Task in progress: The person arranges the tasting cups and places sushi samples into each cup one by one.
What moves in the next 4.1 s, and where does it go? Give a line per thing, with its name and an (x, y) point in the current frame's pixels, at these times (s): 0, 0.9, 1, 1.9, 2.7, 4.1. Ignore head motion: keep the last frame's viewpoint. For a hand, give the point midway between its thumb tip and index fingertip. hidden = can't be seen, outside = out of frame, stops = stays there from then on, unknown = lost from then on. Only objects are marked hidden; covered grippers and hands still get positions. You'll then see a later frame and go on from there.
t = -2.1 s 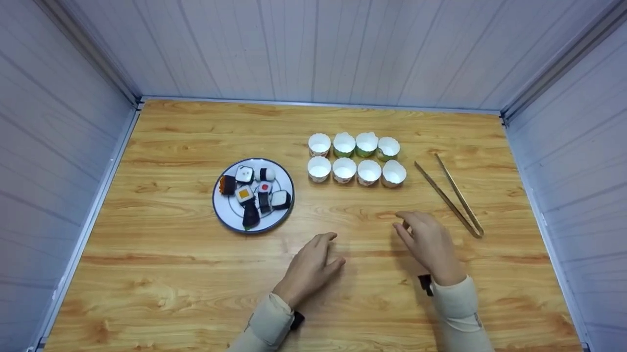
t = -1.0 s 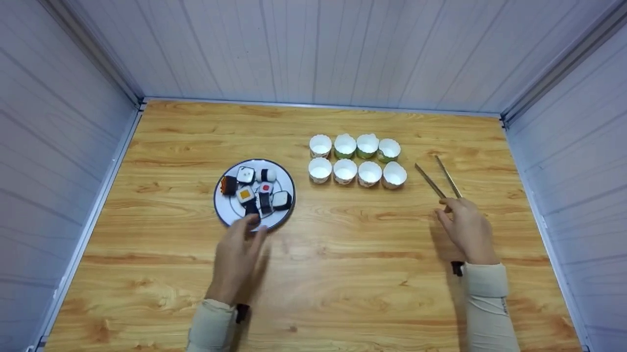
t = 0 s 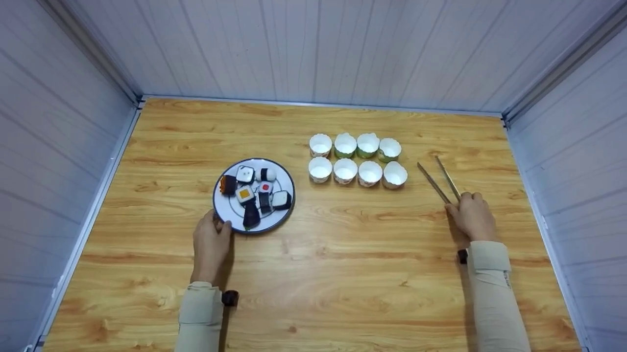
metal tongs: (447, 188) (446, 174) (444, 172) (389, 178) (321, 204) (305, 207)
right hand: (450, 203) (454, 188) (453, 187) (402, 192) (338, 209) (327, 212)

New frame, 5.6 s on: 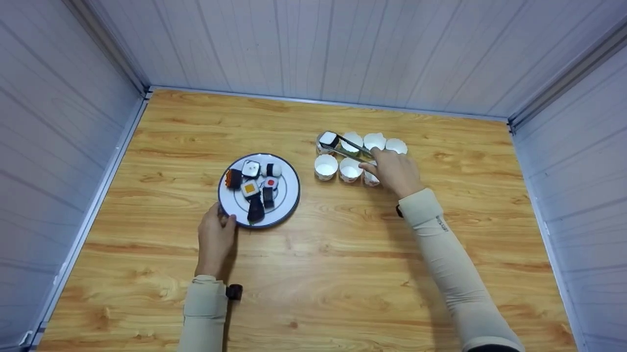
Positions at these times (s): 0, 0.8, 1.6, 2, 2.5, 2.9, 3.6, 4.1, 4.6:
metal tongs: (350, 151) (351, 151) (320, 167) (298, 172) (294, 175) (294, 175) (297, 174) (321, 162) (359, 153)
white sushi with seaweed band: (272, 170) (272, 170) (272, 170) (272, 170) (272, 170) (273, 169) (276, 167) (295, 153) (334, 140)
right hand: (365, 164) (363, 164) (335, 178) (316, 181) (310, 183) (310, 182) (315, 182) (337, 174) (370, 167)

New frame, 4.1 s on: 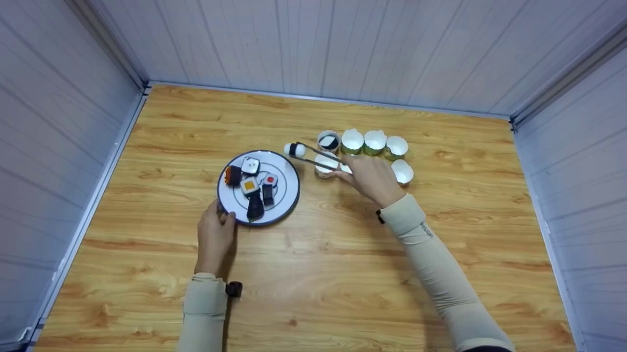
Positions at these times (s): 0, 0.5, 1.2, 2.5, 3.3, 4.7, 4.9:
metal tongs: (321, 159) (359, 150) (373, 151) (333, 173) (297, 194) (310, 185) (324, 177)
white sushi with seaweed band: (295, 150) (335, 138) (354, 140) stops
dark rectangular sushi: (267, 195) (267, 195) (267, 195) (267, 195) (267, 195) (283, 179) (297, 169)
right hand: (337, 172) (371, 164) (386, 166) (349, 185) (314, 198) (325, 190) (341, 184)

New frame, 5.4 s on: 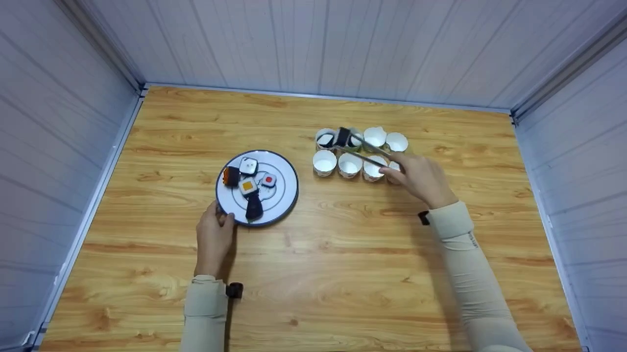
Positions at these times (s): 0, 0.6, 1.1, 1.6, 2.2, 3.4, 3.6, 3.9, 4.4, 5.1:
metal tongs: (370, 154) (400, 149) (398, 150) (398, 149) (354, 165) (281, 210) (281, 210) (281, 205) (296, 192) (377, 159)
dark rectangular sushi: (342, 138) (377, 133) stops
cone-shaped seaweed sushi: (254, 206) (254, 206) (254, 206) (254, 206) (254, 206) (253, 207) (253, 206) (254, 202) (269, 185) (351, 144)
right hand: (381, 165) (410, 163) (407, 163) (405, 163) (366, 173) (299, 218) (298, 218) (299, 214) (316, 203) (388, 177)

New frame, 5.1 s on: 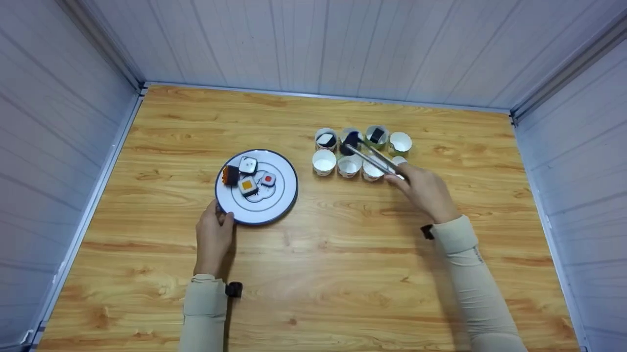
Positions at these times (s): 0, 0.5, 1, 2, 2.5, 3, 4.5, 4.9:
metal tongs: (376, 158) (418, 151) (421, 153) (418, 157) (407, 158) (352, 170) (298, 185) (322, 176)
cone-shaped seaweed sushi: (351, 144) (398, 133) (404, 135) (399, 146) stops
sushi roll with red center: (267, 179) (267, 179) (267, 179) (267, 179) (267, 179) (267, 179) (274, 177) (297, 165)
right hand: (387, 176) (428, 170) (431, 170) (428, 172) (415, 171) (364, 182) (315, 194) (337, 186)

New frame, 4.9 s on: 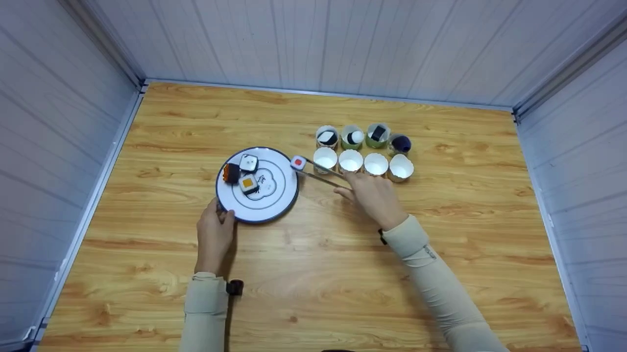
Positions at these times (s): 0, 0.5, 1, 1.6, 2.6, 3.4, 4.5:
metal tongs: (323, 174) (344, 166) (346, 166) (331, 172) (272, 188) (282, 190) (367, 168)
sushi roll with red center: (298, 163) (323, 156) (322, 161) stops
sushi roll with yellow center: (248, 183) (248, 183) (248, 183) (248, 183) (249, 183) (258, 182) (344, 153)
right hand: (338, 184) (362, 182) (364, 183) (347, 184) (289, 198) (298, 197) (377, 182)

